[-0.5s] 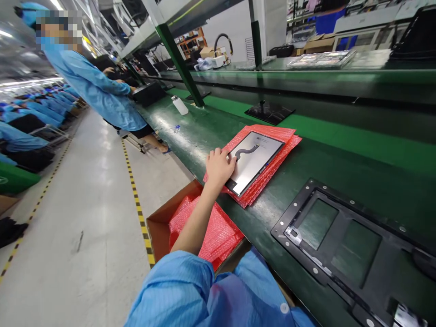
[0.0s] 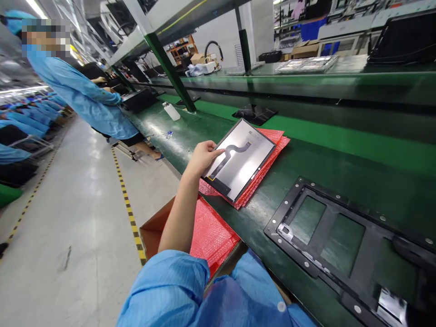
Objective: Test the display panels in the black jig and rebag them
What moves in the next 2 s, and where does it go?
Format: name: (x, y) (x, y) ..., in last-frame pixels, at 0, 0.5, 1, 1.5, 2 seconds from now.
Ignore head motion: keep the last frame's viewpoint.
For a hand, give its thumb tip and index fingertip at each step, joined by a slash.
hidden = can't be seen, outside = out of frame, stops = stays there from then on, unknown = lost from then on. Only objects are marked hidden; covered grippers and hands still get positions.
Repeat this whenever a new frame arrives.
silver display panel with black flex cable: (238, 161) (315, 182) (341, 190) (343, 191) (316, 182)
small tape strip with blue pull tab: hidden (367, 184) (400, 212) (416, 227) outside
left hand: (223, 151)/(214, 153) (294, 170)/(284, 162) (317, 179)/(307, 171) (320, 180)/(309, 170) (292, 170)/(289, 163)

